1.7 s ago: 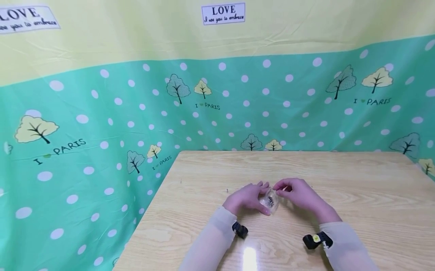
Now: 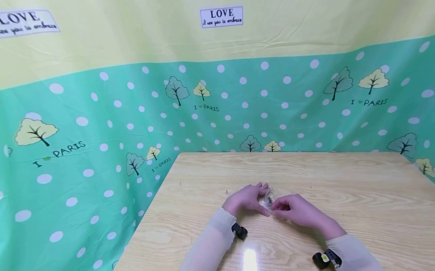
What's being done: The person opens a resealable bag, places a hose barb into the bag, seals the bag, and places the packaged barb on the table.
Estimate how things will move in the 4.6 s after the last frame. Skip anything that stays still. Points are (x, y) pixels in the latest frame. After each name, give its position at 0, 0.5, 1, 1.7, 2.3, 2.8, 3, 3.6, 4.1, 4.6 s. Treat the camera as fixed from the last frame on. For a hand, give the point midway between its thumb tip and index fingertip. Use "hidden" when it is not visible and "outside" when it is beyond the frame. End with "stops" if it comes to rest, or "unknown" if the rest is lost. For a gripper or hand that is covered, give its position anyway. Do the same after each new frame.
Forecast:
clear resealable plastic bag: (268, 202) (268, 202) (268, 201) (273, 201) (270, 210) (271, 212) (271, 210) (275, 200) (278, 185) (280, 186)
small metal hose barb: (270, 200) (270, 201) (271, 201) (275, 199) (277, 202) (276, 202) (276, 202) (274, 214) (276, 196) (282, 200)
right hand: (270, 214) (269, 214) (272, 213) (282, 207) (288, 202) (289, 206) (289, 203) (290, 190) (293, 175) (294, 173)

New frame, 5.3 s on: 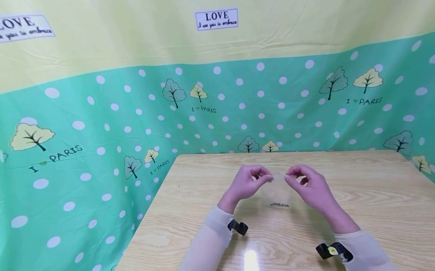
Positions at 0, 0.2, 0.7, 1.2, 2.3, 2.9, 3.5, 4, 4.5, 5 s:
clear resealable plastic bag: (279, 192) (279, 191) (281, 189) (277, 191) (277, 199) (276, 199) (275, 196) (259, 190) (277, 198) (280, 200)
small metal hose barb: (279, 205) (280, 203) (285, 203) (277, 205) (275, 210) (275, 209) (275, 208) (252, 201) (282, 213) (284, 218)
left hand: (270, 179) (270, 180) (268, 176) (267, 178) (275, 186) (273, 187) (263, 184) (253, 178) (263, 184) (266, 186)
right hand: (286, 176) (285, 177) (289, 177) (287, 181) (280, 187) (279, 188) (287, 185) (287, 183) (283, 190) (287, 191)

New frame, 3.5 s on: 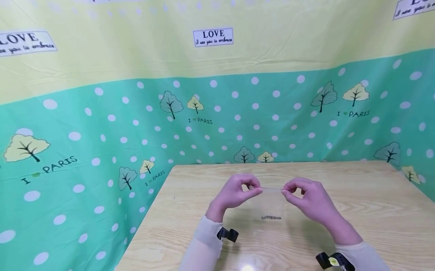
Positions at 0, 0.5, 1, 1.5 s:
clear resealable plastic bag: (271, 205) (255, 199) (272, 207) (275, 210)
small metal hose barb: (271, 218) (248, 210) (278, 223) (280, 228)
left hand: (259, 194) (249, 187) (258, 193) (262, 195)

